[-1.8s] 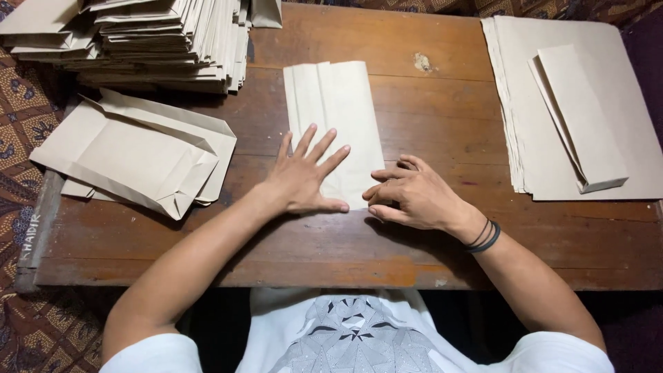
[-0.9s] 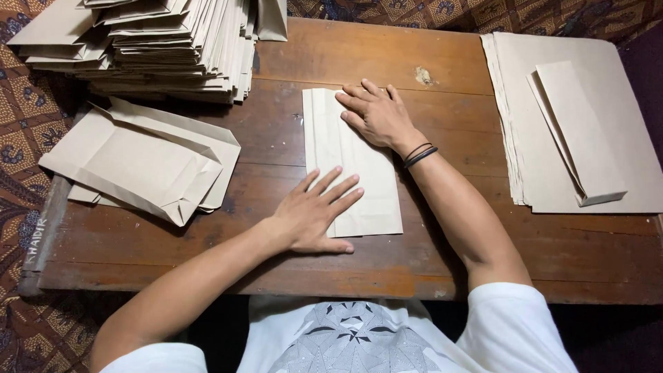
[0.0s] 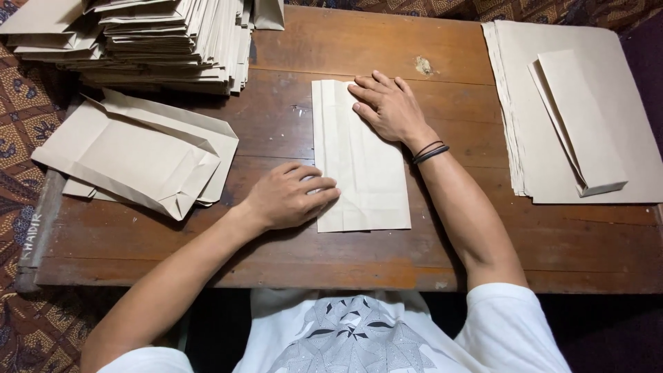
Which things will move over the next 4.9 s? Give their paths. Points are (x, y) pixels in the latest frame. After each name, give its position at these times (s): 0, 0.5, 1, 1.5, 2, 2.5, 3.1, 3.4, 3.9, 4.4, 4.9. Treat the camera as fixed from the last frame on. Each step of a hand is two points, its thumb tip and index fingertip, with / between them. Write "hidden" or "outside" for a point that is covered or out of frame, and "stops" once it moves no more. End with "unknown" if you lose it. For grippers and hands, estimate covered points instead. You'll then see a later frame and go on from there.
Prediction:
cream folded paper bag: (360, 156) (361, 156) (350, 136) (349, 135) (350, 134) (349, 132) (356, 125) (353, 123) stops
left hand: (331, 198)/(336, 194) (377, 193)/(373, 154) (364, 161)/(355, 127) (360, 158)/(353, 128) (361, 196)/(349, 177) (360, 198)/(354, 180) (341, 177)/(344, 150) (332, 167)/(332, 135) (325, 172)/(316, 138) (366, 211)/(357, 163) (367, 213)/(358, 164)
right hand: (355, 105)/(349, 87) (356, 105)/(351, 90) (386, 152)/(383, 122) (392, 136)/(392, 114) (390, 169)/(384, 163) (394, 166)/(393, 143) (372, 166)/(381, 167) (366, 163)/(380, 159) (363, 164)/(373, 155) (369, 162)/(376, 145) (376, 175)/(371, 157)

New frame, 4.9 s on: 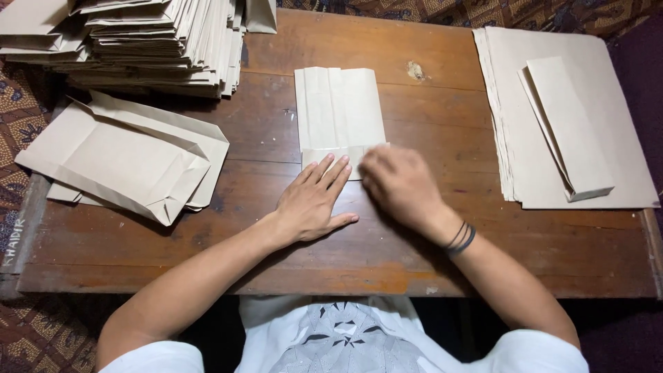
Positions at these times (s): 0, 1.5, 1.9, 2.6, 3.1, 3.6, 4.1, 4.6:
left hand: (357, 218)/(349, 170) (318, 194)/(306, 151) (336, 147)/(338, 144) (347, 173)/(354, 164) (359, 173)/(358, 160) (349, 180)/(356, 172) (346, 178)/(352, 171) (353, 186)/(354, 168)
right hand: (366, 180)/(361, 162) (388, 177)/(400, 135) (388, 189)/(390, 147) (377, 188)/(364, 173) (374, 196)/(373, 191) (376, 197)/(376, 195) (401, 177)/(391, 172) (395, 188)/(387, 182)

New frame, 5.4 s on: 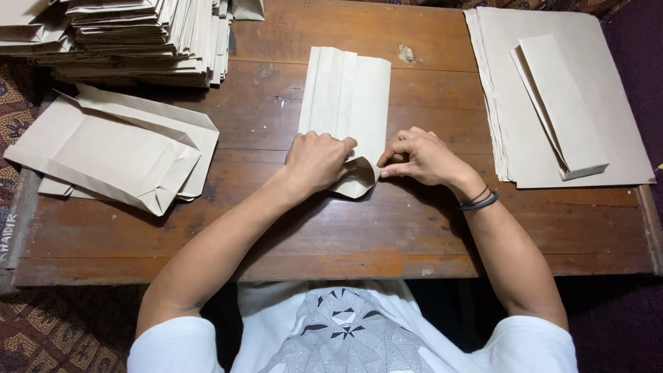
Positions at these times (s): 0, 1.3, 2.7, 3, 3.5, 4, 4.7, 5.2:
left hand: (352, 170)/(346, 151) (348, 157)/(348, 147) (356, 145)/(349, 146) (353, 160)/(348, 153) (346, 185)/(337, 190) (350, 189)/(345, 190) (347, 187)/(348, 179) (346, 187)/(346, 179)
right hand: (381, 175)/(382, 166) (367, 176)/(380, 166) (365, 176)/(377, 163) (364, 175)/(378, 161) (364, 174)/(378, 161) (365, 172)/(378, 160) (357, 167)/(368, 156) (355, 167)/(366, 157)

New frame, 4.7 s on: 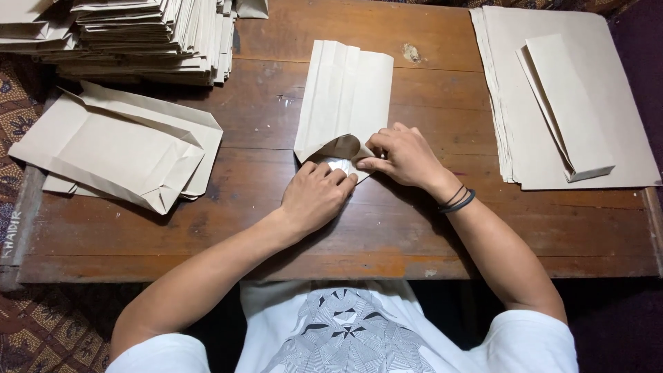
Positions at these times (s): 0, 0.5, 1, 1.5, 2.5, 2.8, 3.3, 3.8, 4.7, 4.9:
left hand: (351, 186)/(351, 178) (349, 186)/(349, 178) (342, 184)/(348, 181) (358, 160)/(368, 123) (352, 158)/(362, 132) (352, 160)/(360, 135) (349, 154)/(357, 136) stops
right hand: (360, 166)/(371, 155) (359, 166)/(370, 156) (359, 162)/(369, 156) (361, 162)/(370, 153) (388, 161)/(384, 156) (381, 166)/(383, 159) (378, 165)/(381, 158) (379, 162)/(382, 157) stops

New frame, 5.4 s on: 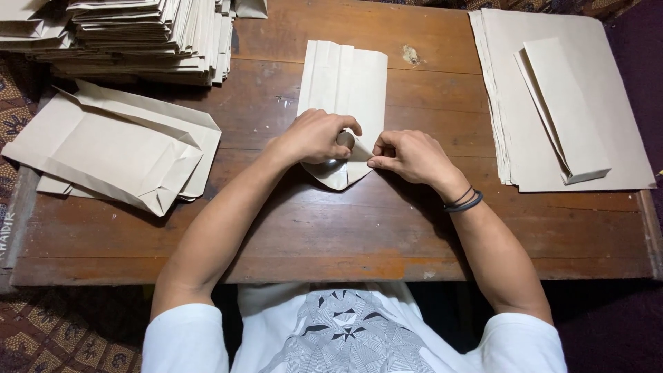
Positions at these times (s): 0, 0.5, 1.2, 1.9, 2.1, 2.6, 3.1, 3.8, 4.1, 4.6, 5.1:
left hand: (347, 154)/(356, 136) (344, 155)/(355, 134) (337, 156)/(345, 135) (347, 162)/(346, 136) (346, 164)/(344, 132) (346, 165)/(344, 129) (346, 165)/(344, 126) (349, 148)/(354, 114) (359, 193)/(348, 168) (365, 195)/(345, 151) (366, 185)/(344, 158)
right hand: (368, 164)/(378, 157) (358, 160)/(370, 152) (354, 160)/(360, 153) (355, 159)/(362, 153) (368, 162)/(372, 151) (364, 171)/(380, 143) (343, 186)/(368, 138) (363, 161)/(370, 148) (363, 160)/(371, 148) (364, 155)/(370, 140) (357, 136)/(372, 129)

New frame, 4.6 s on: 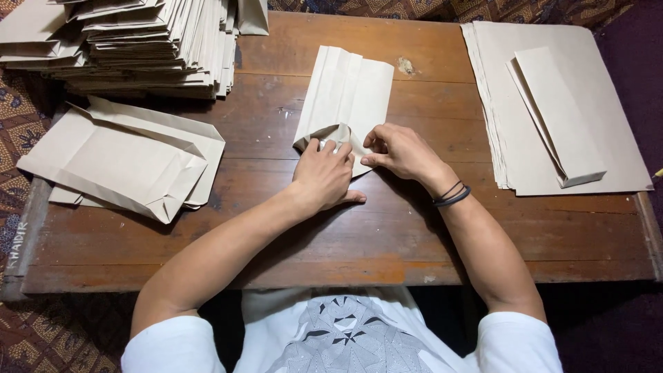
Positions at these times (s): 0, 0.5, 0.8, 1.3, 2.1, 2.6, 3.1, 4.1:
left hand: (364, 201)/(344, 158) (365, 190)/(343, 164) (359, 188)/(344, 165) (353, 191)/(343, 166) (351, 160)/(351, 134) (326, 195)/(344, 172) (325, 204)/(345, 176) (321, 206)/(338, 172)
right hand: (363, 162)/(368, 147) (355, 143)/(370, 137) (351, 130)/(371, 135) (369, 157)/(383, 154) (370, 169)/(368, 159) (379, 190)/(368, 169) (353, 207)/(347, 190) (375, 184)/(377, 168)

